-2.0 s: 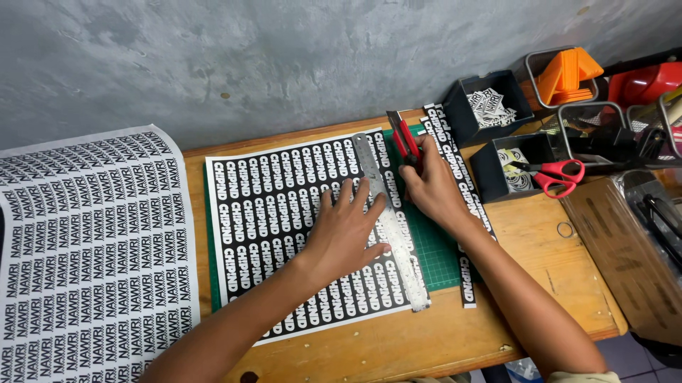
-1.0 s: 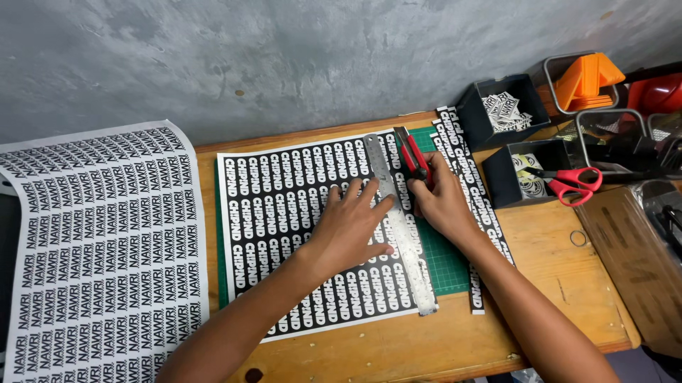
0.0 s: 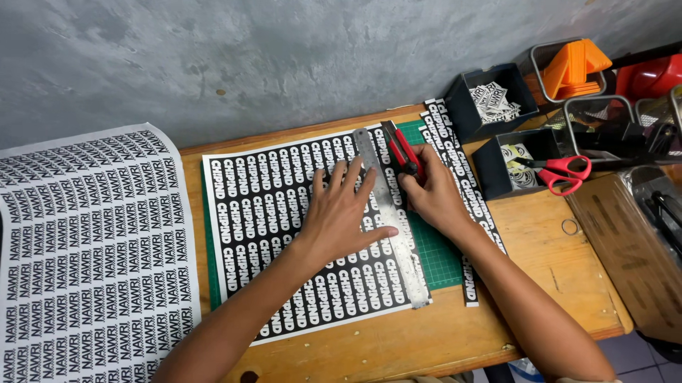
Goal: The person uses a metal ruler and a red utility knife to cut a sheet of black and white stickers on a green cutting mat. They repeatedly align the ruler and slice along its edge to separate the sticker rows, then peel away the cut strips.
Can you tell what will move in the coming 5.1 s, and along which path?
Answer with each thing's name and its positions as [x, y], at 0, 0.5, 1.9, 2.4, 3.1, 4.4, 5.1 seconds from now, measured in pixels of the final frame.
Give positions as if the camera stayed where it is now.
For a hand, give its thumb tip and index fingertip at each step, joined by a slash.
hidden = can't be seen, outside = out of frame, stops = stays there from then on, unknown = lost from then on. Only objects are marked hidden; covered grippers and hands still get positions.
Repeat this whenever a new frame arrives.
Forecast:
red utility knife: [403, 151] [397, 161] [401, 160] [401, 162] [413, 151] [417, 147] [411, 152]
black CHPND sticker sheet: [308, 232] [308, 232] [320, 232] [319, 233] [323, 237] [320, 233] [321, 231]
left hand: [398, 230]/[373, 173] [380, 235]/[370, 175] [347, 172]/[346, 145] [361, 198]/[359, 146] [402, 203]/[380, 143] [395, 202]/[383, 145] [392, 196]/[382, 144]

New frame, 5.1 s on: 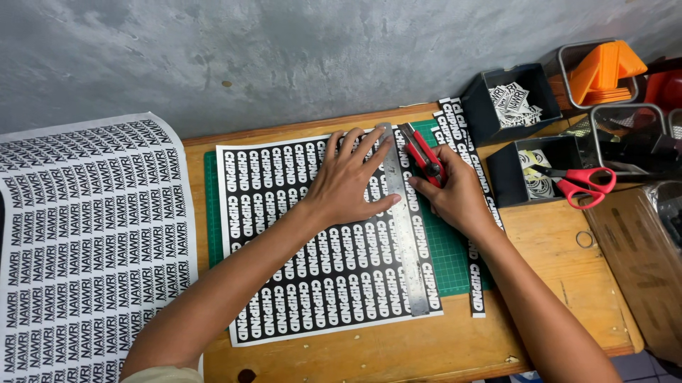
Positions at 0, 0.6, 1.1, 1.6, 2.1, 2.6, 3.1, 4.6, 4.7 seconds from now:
left hand: [399, 198]/[391, 144] [397, 198]/[390, 146] [398, 197]/[391, 147] [410, 214]/[391, 145] [410, 214]/[393, 145] [410, 214]/[392, 146] [410, 215]/[392, 146] [408, 209]/[390, 149] [408, 209]/[390, 151]

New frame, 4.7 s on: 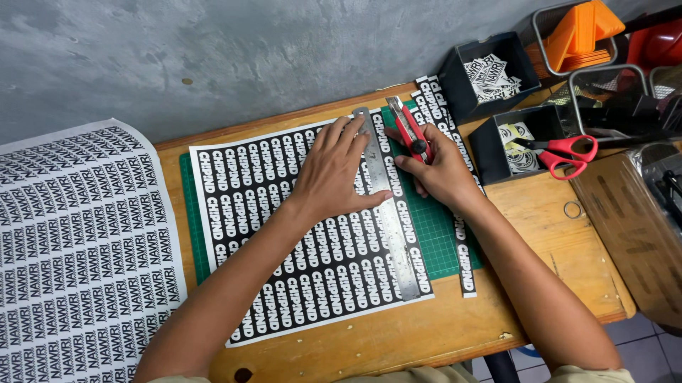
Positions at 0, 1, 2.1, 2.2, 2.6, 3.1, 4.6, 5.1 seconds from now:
red utility knife: [409, 129] [410, 131] [394, 133] [393, 134] [388, 130] [385, 131] [392, 161] [393, 184]
left hand: [391, 194]/[368, 137] [395, 207]/[374, 146] [391, 202]/[372, 144] [391, 204]/[372, 144] [392, 204]/[372, 146] [391, 204]/[371, 149] [391, 206]/[369, 148] [396, 207]/[370, 145]
right hand: [389, 158]/[397, 141] [390, 157]/[399, 140] [398, 155]/[396, 112] [397, 154]/[392, 113] [394, 150]/[387, 112] [391, 148]/[380, 115] [397, 175]/[383, 137] [405, 200]/[391, 158]

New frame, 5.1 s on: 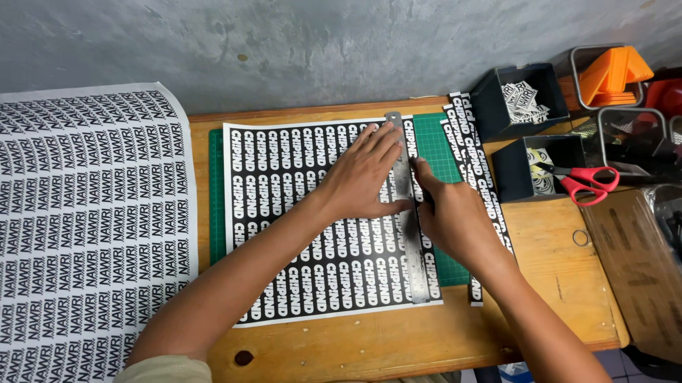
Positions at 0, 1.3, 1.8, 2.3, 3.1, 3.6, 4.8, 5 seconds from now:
red utility knife: [420, 188] [423, 212] [426, 235] [428, 248] [432, 281] [433, 290] [433, 205] [432, 200]
left hand: [420, 211]/[401, 148] [420, 230]/[408, 181] [418, 229]/[407, 181] [416, 245]/[410, 201] [415, 263]/[411, 201] [421, 276]/[412, 196] [415, 233]/[394, 163] [414, 228]/[393, 159]
right hand: [430, 205]/[420, 164] [435, 233]/[425, 189] [442, 263]/[427, 216] [442, 272]/[430, 224] [448, 307]/[435, 252] [447, 325]/[437, 268] [426, 231]/[440, 190] [427, 227]/[437, 188]

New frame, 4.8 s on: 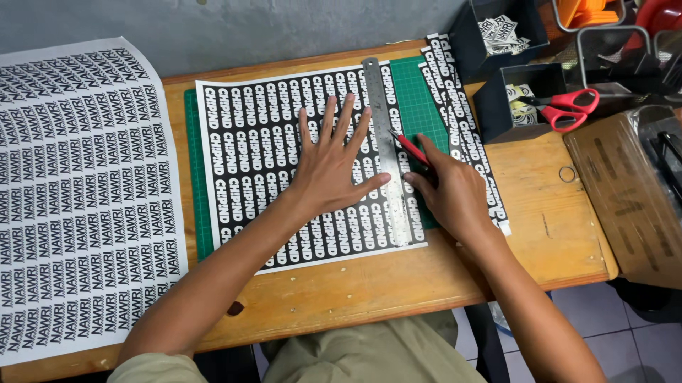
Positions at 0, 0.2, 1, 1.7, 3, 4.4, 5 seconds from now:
black CHPND sticker sheet: [310, 167] [310, 167] [307, 152] stops
left hand: [394, 176]/[370, 109] [392, 171]/[369, 105] [391, 154]/[365, 87] [402, 211]/[387, 144] [404, 212]/[394, 153] [404, 224]/[395, 157] [406, 226]/[393, 159]
right hand: [408, 178]/[420, 136] [409, 174]/[418, 135] [407, 159]/[421, 147] [405, 162]/[415, 140] [406, 163]/[421, 150] stops

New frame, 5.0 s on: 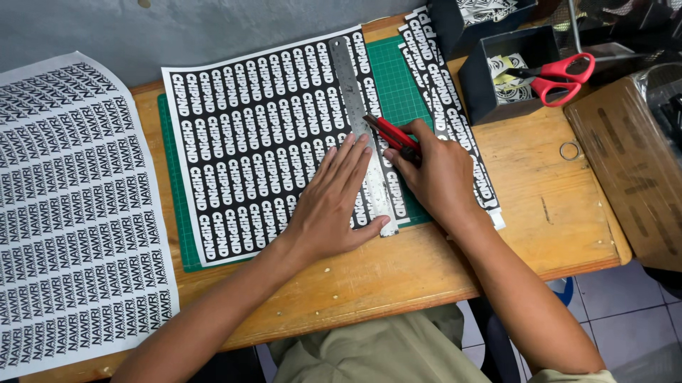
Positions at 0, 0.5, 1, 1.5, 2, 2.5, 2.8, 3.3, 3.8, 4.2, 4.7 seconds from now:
red utility knife: [394, 138] [394, 138] [395, 139] [393, 139] [393, 139] [413, 123] [419, 120] [415, 123] [416, 132] [410, 218] [406, 224]
left hand: [390, 220]/[372, 150] [390, 220]/[373, 150] [392, 220]/[379, 163] [393, 226]/[381, 165] [391, 225]/[381, 165] [393, 226]/[380, 164] [394, 225]/[382, 163] [395, 226]/[381, 162] [393, 225]/[381, 163] [394, 223]/[382, 156] [393, 223]/[382, 157]
right hand: [390, 156]/[401, 134] [390, 157]/[401, 134] [388, 156]/[400, 134] [390, 157]/[400, 134] [390, 157]/[400, 133] [401, 139]/[412, 128] [405, 135]/[416, 124] [403, 139]/[412, 125] [400, 150]/[412, 116] [409, 241]/[406, 190] [410, 255]/[404, 199]

